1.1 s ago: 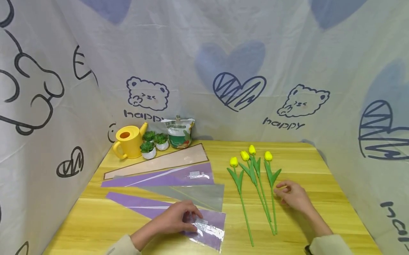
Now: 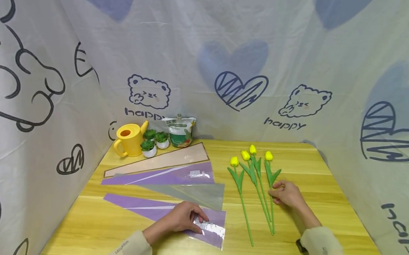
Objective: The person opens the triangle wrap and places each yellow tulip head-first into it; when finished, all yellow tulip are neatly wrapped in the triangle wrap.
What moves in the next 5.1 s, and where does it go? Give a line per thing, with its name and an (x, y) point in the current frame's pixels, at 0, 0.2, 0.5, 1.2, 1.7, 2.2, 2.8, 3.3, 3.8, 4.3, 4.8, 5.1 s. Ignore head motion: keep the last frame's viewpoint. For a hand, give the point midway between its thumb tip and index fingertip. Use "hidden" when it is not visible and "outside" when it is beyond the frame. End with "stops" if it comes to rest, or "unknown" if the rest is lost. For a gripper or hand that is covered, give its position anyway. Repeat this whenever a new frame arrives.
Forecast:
yellow tulip: (271, 186) (271, 185) (271, 185) (271, 185) (271, 185) (271, 184) (271, 184) (272, 185) (274, 183) (276, 179) (277, 178) (279, 178)
left hand: (204, 222) (204, 222) (209, 221) (212, 221) (210, 220) (210, 217) (209, 209) stops
right hand: (266, 187) (266, 187) (266, 188) (266, 188) (266, 188) (266, 189) (266, 188) (267, 188) (269, 186) (270, 182) stops

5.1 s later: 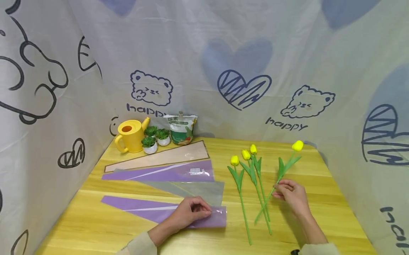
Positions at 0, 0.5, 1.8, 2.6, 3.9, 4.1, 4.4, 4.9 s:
yellow tulip: (279, 178) (277, 180) (259, 190) (241, 197) (233, 200) (233, 201) (233, 201) (238, 201)
right hand: (271, 180) (269, 182) (247, 192) (231, 197) (223, 200) stops

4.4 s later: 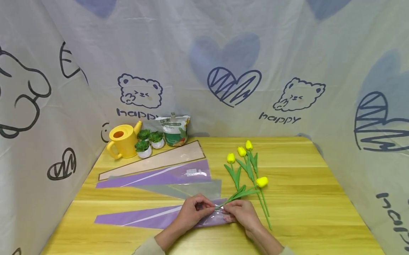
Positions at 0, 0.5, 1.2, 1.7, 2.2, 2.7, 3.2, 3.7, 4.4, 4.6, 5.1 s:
yellow tulip: (231, 199) (236, 199) (233, 204) (233, 204) (233, 204) (234, 204) (234, 205) (229, 206) (220, 208) (218, 208) (212, 209)
right hand: (221, 203) (222, 202) (253, 177) (252, 185) (251, 190) (252, 190) (253, 193) (249, 196) (238, 198) (234, 199) (228, 201)

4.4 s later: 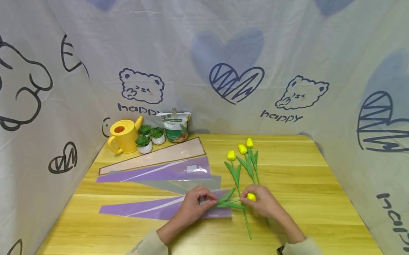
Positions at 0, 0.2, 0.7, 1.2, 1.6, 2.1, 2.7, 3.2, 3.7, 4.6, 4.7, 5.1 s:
yellow tulip: (220, 205) (217, 205) (212, 206) (206, 206) (202, 207) (201, 209) (201, 208) (197, 209) (194, 209) (190, 209) stops
right hand: (238, 196) (234, 197) (228, 198) (224, 199) (222, 200) (233, 198) (233, 198) (229, 198) (226, 199) (223, 200) stops

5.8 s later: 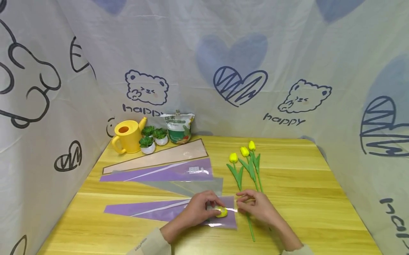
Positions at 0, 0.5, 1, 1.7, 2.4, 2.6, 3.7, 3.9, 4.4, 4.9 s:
left hand: (221, 206) (215, 206) (214, 206) stops
right hand: (233, 196) (230, 201) (230, 201) (252, 179) (257, 175) stops

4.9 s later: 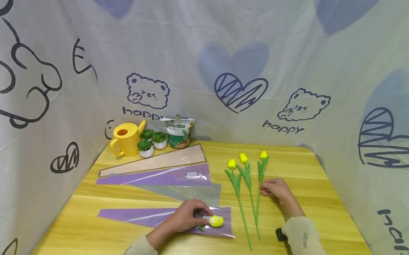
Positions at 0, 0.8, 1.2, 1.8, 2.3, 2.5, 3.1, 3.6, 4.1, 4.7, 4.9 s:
left hand: (210, 214) (211, 191) (213, 191) (216, 190) (217, 190) (217, 190) (217, 190) (217, 188) (217, 189) stops

